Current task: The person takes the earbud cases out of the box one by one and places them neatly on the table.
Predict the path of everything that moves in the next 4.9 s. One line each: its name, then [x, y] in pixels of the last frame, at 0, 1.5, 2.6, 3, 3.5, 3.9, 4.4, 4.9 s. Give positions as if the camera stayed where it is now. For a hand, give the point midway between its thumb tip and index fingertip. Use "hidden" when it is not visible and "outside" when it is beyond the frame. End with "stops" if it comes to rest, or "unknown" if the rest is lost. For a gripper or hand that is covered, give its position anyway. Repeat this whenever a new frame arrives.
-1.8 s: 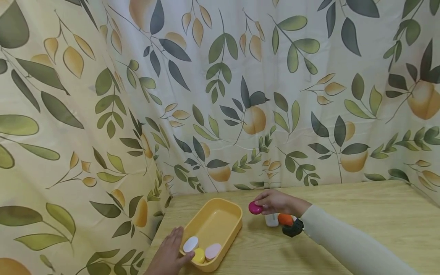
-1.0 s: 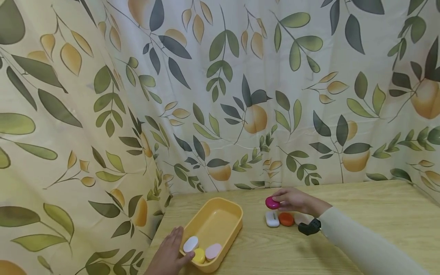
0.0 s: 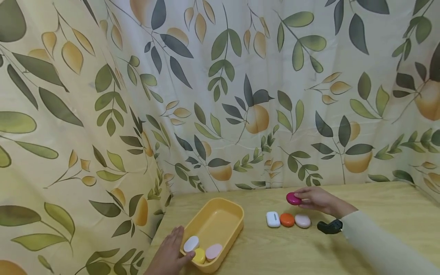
magenta earbud case: [294, 199] [316, 212] [317, 219] stops
right hand: [300, 195] [323, 208] [324, 213] [325, 214] [326, 215] [326, 214] [326, 214] [320, 204]

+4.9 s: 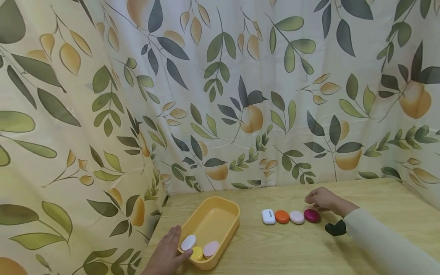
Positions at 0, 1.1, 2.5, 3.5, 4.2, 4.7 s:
right hand: [313, 200] [273, 196] [250, 199] [230, 204] [219, 212] [211, 220]

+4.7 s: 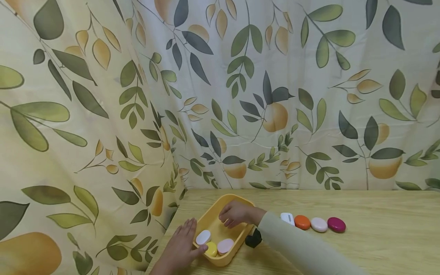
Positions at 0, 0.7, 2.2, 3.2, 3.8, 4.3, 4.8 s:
right hand: [228, 218] [218, 228] [213, 237] [210, 234] [208, 232] [211, 231] [213, 229]

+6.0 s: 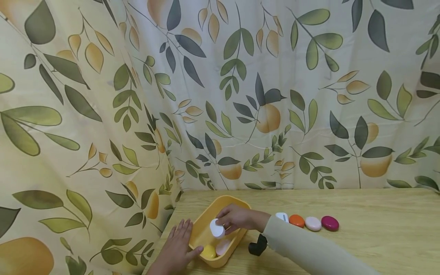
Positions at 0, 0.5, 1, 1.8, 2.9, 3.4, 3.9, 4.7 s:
white oval earbud case: [217, 228] [225, 228] [236, 230] [247, 233] [269, 241] [275, 245] [278, 245] [285, 246]
right hand: [223, 222] [231, 223] [242, 224] [253, 227] [275, 233] [282, 238] [285, 238] [293, 241]

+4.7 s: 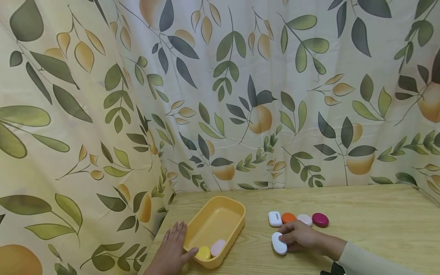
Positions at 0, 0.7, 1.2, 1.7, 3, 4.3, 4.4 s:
right hand: [286, 238] [288, 239] [289, 240] [289, 240] [259, 220] [231, 223] [230, 223]

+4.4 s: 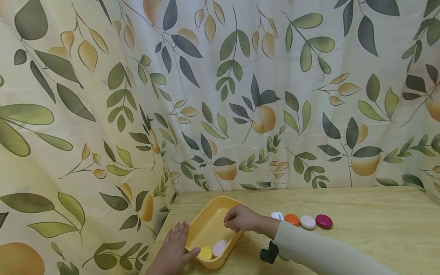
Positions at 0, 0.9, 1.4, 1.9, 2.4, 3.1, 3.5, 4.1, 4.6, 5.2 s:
light pink earbud case: [220, 247] [220, 247] [220, 247] [220, 247] [220, 247] [217, 251] [217, 250] [216, 248] [214, 235] [214, 228]
right hand: [232, 224] [224, 229] [221, 233] [219, 236] [219, 240] [223, 248] [223, 252] [222, 248] [216, 234] [219, 225]

